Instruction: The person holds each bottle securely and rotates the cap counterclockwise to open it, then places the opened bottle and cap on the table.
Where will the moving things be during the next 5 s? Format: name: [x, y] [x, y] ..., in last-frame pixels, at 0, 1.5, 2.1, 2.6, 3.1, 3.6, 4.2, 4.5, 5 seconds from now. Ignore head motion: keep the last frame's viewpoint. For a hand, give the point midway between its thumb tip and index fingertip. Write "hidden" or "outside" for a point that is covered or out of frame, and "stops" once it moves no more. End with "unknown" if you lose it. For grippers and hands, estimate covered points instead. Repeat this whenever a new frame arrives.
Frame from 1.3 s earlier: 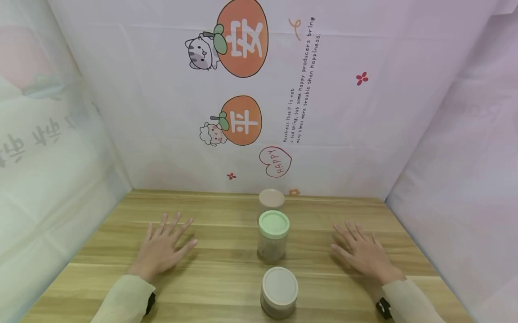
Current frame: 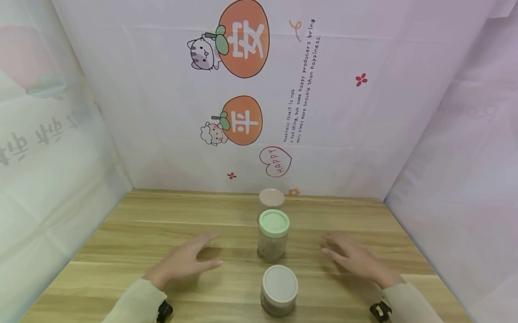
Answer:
left hand: [226, 246] [274, 280] [283, 288] [286, 291] [287, 290] [288, 291] [290, 288] [288, 289] [286, 290]
right hand: [329, 243] [296, 269] [284, 278] [277, 284] [275, 284] [279, 289] [276, 295] [276, 283] [280, 284]

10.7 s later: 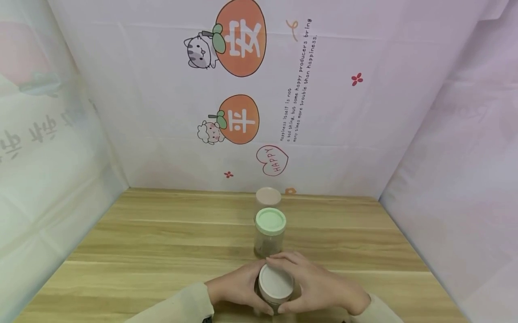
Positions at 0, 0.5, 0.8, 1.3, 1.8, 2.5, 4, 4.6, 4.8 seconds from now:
beige jar lid: [276, 282] [278, 281] [277, 281] [276, 281] [277, 280] [277, 281] [278, 274] [287, 267] [292, 265]
right hand: [277, 283] [277, 281] [275, 281] [277, 281] [278, 281] [273, 280] [273, 274] [284, 265] [288, 262]

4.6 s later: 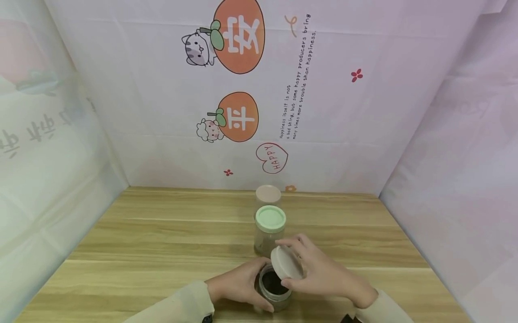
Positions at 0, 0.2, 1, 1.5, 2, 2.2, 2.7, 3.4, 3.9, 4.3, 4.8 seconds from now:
beige jar lid: [287, 265] [291, 262] [306, 261] [315, 273] [316, 279] [317, 281] [320, 286] stops
left hand: [282, 285] [282, 286] [282, 286] [281, 287] [281, 287] [281, 287] [281, 287] [280, 286] [265, 267] [257, 237] [270, 227]
right hand: [284, 262] [287, 260] [307, 258] [316, 269] [320, 279] [321, 280] [323, 283] [322, 284] [318, 271] [315, 261] [307, 247]

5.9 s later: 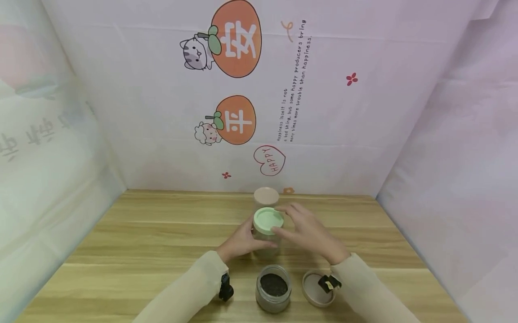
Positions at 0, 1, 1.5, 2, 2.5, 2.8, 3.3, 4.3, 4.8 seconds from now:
right hand: [278, 220] [264, 217] [265, 218] [265, 219] [265, 219] [262, 218] [261, 222] [259, 216] [266, 217]

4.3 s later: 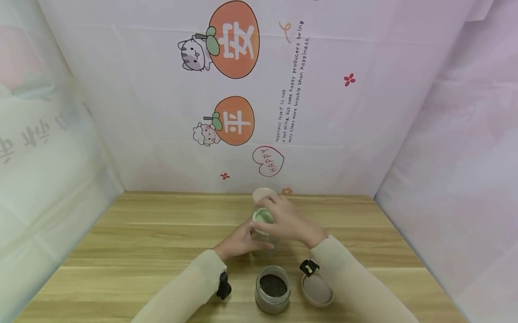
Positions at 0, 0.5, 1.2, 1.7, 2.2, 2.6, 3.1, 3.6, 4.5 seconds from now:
right hand: [258, 217] [264, 218] [263, 219] [268, 221] [264, 221] [260, 220] [267, 219] stops

